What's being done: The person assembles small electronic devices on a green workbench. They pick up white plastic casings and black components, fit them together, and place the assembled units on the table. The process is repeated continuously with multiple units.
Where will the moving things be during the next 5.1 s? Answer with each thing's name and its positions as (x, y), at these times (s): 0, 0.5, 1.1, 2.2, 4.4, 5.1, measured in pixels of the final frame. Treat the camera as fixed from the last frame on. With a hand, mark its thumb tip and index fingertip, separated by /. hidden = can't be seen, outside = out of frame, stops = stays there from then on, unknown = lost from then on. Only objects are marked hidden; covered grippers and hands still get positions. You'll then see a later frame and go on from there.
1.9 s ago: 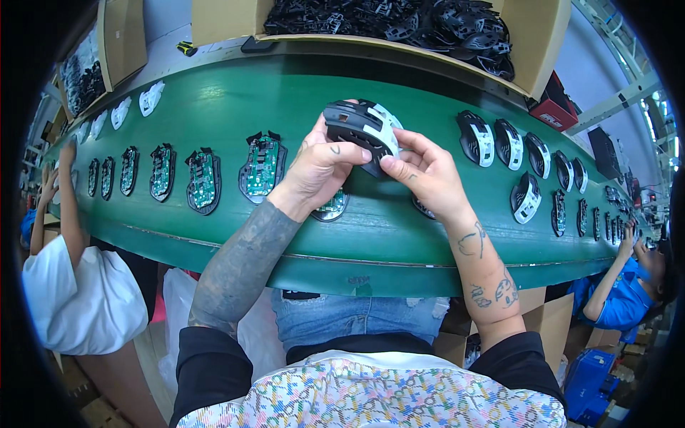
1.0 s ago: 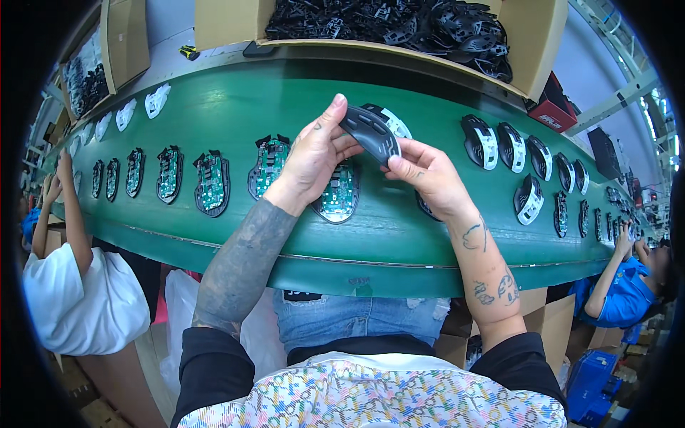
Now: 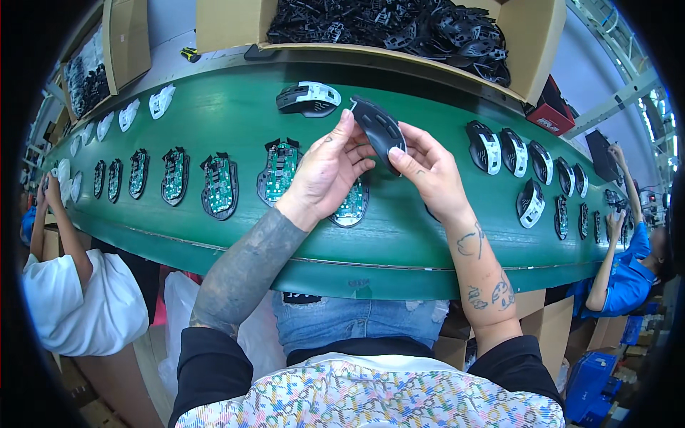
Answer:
black and white mouse shell: (379, 132) (379, 132) (377, 135) (384, 158) (424, 127) (431, 132)
left hand: (344, 110)/(375, 123) (343, 111)/(376, 126) (347, 112)/(375, 128) (363, 147)/(357, 119) unknown
right hand: (393, 153)/(395, 126) (389, 157)/(395, 127) (388, 158)/(392, 130) (414, 144)/(384, 152) (412, 147)/(419, 137) outside

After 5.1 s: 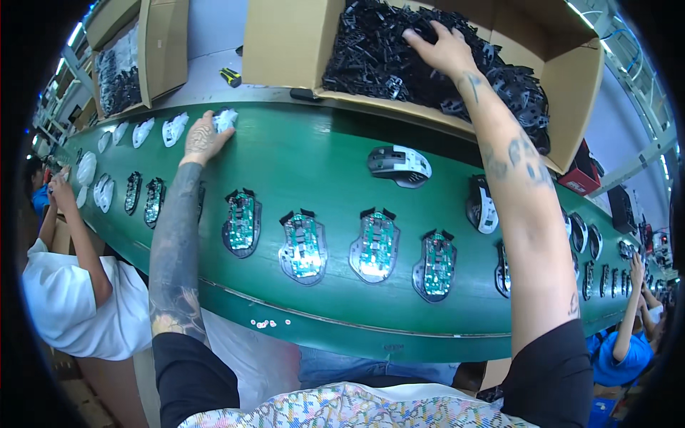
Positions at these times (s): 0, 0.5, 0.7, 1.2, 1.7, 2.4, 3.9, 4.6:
white plastic mouse casing: (224, 121) (251, 123) (293, 143) (381, 174) (384, 196) (395, 223) (392, 216) (381, 207)
small black plastic components: hidden (408, 62) (418, 59) (454, 54) (472, 145) (433, 220) (497, 193) (473, 210)
left hand: (231, 130)/(211, 111) (229, 124)/(252, 116) (280, 129)/(308, 122) (374, 154)/(396, 154) (393, 183)/(401, 171) (403, 214)/(403, 193) (394, 221)/(385, 178) (384, 197)/(379, 173)
right hand: (408, 37)/(436, 21) (400, 76)/(398, 54) (410, 66)/(414, 46) (465, 43)/(454, 43) (491, 142)/(472, 122) (447, 223)/(440, 218) (504, 165)/(499, 160) (464, 195)/(467, 196)

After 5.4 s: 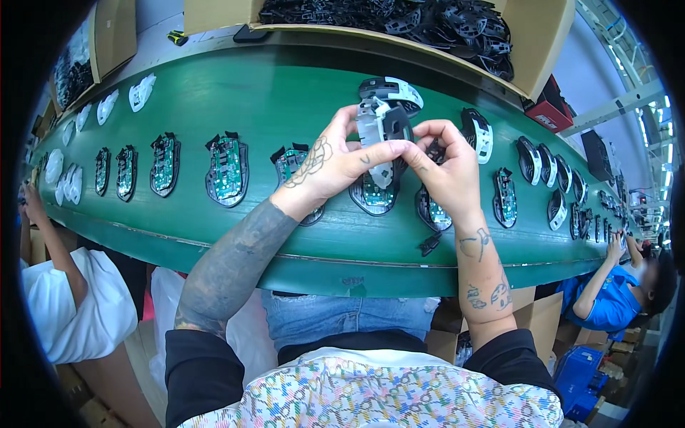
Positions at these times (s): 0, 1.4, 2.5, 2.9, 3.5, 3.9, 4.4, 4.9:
white plastic mouse casing: (382, 139) (318, 99) (314, 89) stops
white plastic mouse casing: (141, 92) (141, 92) (141, 92) (150, 85) (303, 125) (353, 141) (359, 149) (341, 138)
small black plastic components: (435, 153) hidden (417, 156) (409, 155) (385, 135) (388, 148) (391, 162) (374, 158)
curved black side panel: (399, 131) (300, 100) (290, 110) (290, 110) hidden hidden hidden hidden
left hand: (396, 144)/(370, 109) (286, 68)/(296, 75) (240, 61)/(216, 50) (161, 87)/(139, 86) (320, 115)/(327, 101) (343, 144)/(364, 128) (357, 149)/(349, 125) (361, 151)/(338, 118)
right hand: (400, 147)/(413, 138) (420, 123)/(410, 119) (421, 147)/(416, 141) (409, 145)/(402, 142) (384, 119)/(374, 114) (393, 138)/(382, 132) (395, 133)/(382, 133) (380, 139)/(371, 140)

